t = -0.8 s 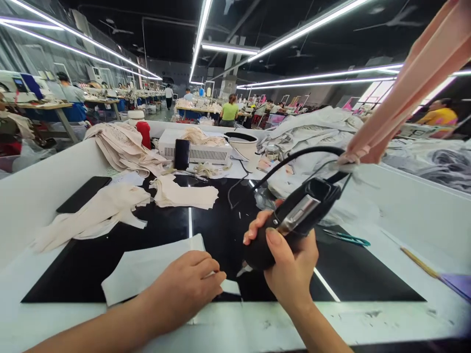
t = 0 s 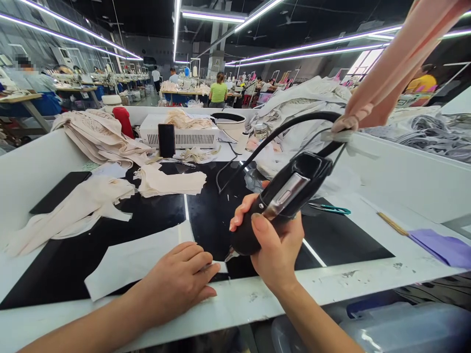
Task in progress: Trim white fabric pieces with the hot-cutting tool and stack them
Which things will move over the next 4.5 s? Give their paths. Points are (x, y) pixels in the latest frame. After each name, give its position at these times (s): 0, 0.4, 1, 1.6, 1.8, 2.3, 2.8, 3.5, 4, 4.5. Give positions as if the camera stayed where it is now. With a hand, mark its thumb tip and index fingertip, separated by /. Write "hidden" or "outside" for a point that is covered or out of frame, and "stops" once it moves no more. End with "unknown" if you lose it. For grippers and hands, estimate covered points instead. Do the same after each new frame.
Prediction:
black hot-cutting tool: (281, 202) (280, 203) (276, 204) (271, 211) (282, 202) (281, 204) (284, 203) (288, 210) (289, 209) (292, 204)
left hand: (221, 290)/(218, 268) (218, 290)/(216, 267) (220, 286)/(212, 266) (218, 283)/(215, 263) (214, 284)/(214, 264) (214, 284)/(214, 264) (214, 284)/(215, 263) (213, 283)/(214, 263) (200, 254)/(204, 265) (198, 257)/(201, 269)
right hand: (245, 207)/(258, 200) (243, 207)/(257, 203) (250, 204)/(256, 189) (244, 208)/(251, 205) (248, 204)/(260, 200) (250, 210)/(261, 200) (249, 208)/(261, 201) (252, 214)/(263, 208) (251, 214)/(265, 204) (254, 210)/(268, 189)

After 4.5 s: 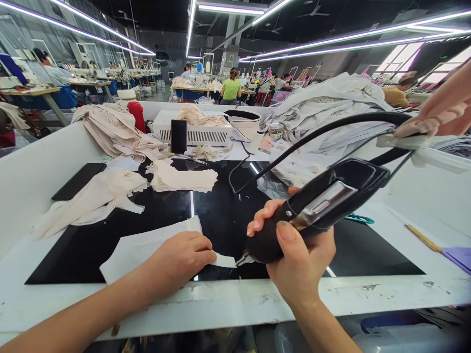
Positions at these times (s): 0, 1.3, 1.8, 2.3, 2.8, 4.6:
black hot-cutting tool: (318, 209) (310, 199) (308, 201) (301, 199) (304, 203) hidden
white fabric piece: (151, 249) (150, 249) (150, 249) (150, 251) (150, 248) (203, 242)
left hand: (206, 254)/(209, 266) (205, 254)/(209, 266) (206, 256)/(219, 261) (207, 254)/(220, 262) (206, 258)/(214, 265) (203, 251)/(194, 255)
right hand: (274, 212)/(290, 192) (268, 204)/(279, 192) (263, 207)/(281, 188) (259, 204)/(275, 188) (261, 208)/(277, 187) unknown

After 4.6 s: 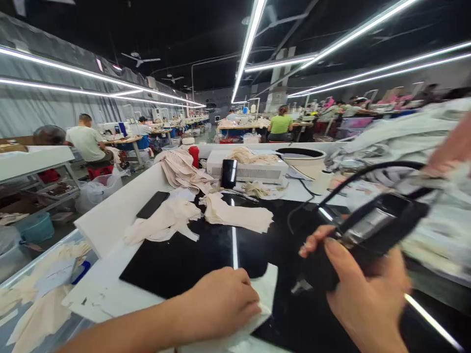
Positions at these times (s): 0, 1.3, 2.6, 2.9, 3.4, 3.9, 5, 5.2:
black hot-cutting tool: hidden (322, 233) (321, 248) (320, 253) (346, 251) (347, 256) (346, 238) (305, 222)
white fabric piece: (258, 299) (226, 318) (221, 327) (221, 327) (238, 305) (222, 312) (231, 320) (231, 319)
left hand: (258, 312)/(246, 313) (248, 312)/(255, 295) (251, 322)/(262, 297) (251, 325)/(262, 295) (234, 310)/(240, 320) (224, 271)/(246, 286) (233, 284)/(244, 293) (233, 288)/(245, 294)

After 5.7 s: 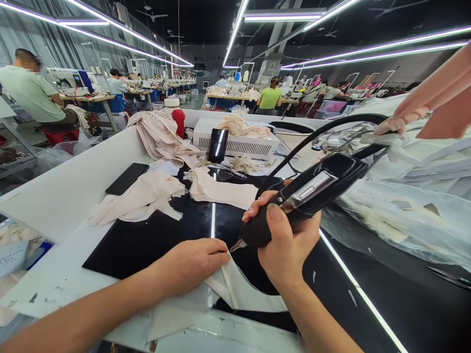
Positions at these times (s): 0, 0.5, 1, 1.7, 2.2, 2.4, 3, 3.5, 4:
black hot-cutting tool: (303, 198) (317, 204) (334, 211) (307, 210) (311, 215) (315, 220) (379, 248) (371, 250) (333, 236)
white fabric piece: (212, 288) (212, 289) (215, 286) (215, 290) (214, 292) (215, 293) (207, 267) stops
left hand: (216, 260)/(226, 262) (216, 259)/(225, 266) (216, 259)/(228, 263) (214, 267)/(225, 277) (209, 267)/(225, 279) (209, 269)/(226, 279) (234, 289)/(243, 291) (233, 295)/(237, 296) (234, 299)/(242, 299)
right hand: (264, 200)/(278, 197) (272, 205)/(290, 200) (286, 212)/(304, 208) (276, 216)/(292, 215) (278, 221)/(294, 217) (283, 226)/(299, 218) (343, 263)/(358, 242) (338, 264)/(342, 253) (300, 242)/(322, 242)

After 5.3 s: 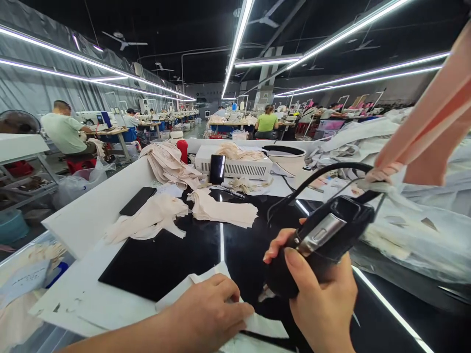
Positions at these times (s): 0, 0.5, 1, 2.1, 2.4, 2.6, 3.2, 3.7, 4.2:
black hot-cutting tool: (318, 243) (329, 230) (346, 211) stops
white fabric piece: (206, 284) (241, 307) (216, 272) (222, 211) stops
white fabric piece: (147, 215) (147, 215) (147, 215) (147, 215) (147, 215) (147, 215) (156, 214) (150, 228) (201, 277)
left hand: (242, 320)/(245, 316) (242, 295)/(234, 294) (227, 228)/(234, 222) (213, 201)/(210, 195) (197, 196)/(193, 191) (171, 193)/(168, 188) (165, 210)/(162, 204) (176, 218)/(162, 215) (224, 257)/(213, 250)

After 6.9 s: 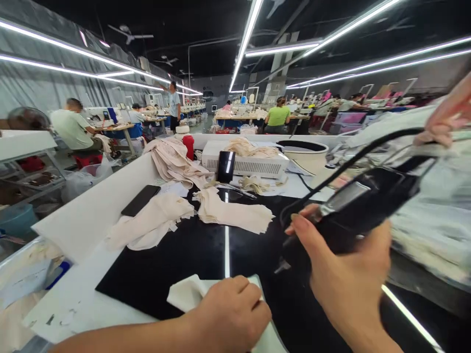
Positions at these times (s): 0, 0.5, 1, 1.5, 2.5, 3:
black hot-cutting tool: hidden (325, 224) (326, 226) (326, 222) (310, 220) (313, 222)
white fabric piece: (210, 299) (221, 318) stops
left hand: (253, 308)/(252, 323) (242, 309)/(252, 334) (239, 308)/(248, 331) (235, 308)/(249, 328) stops

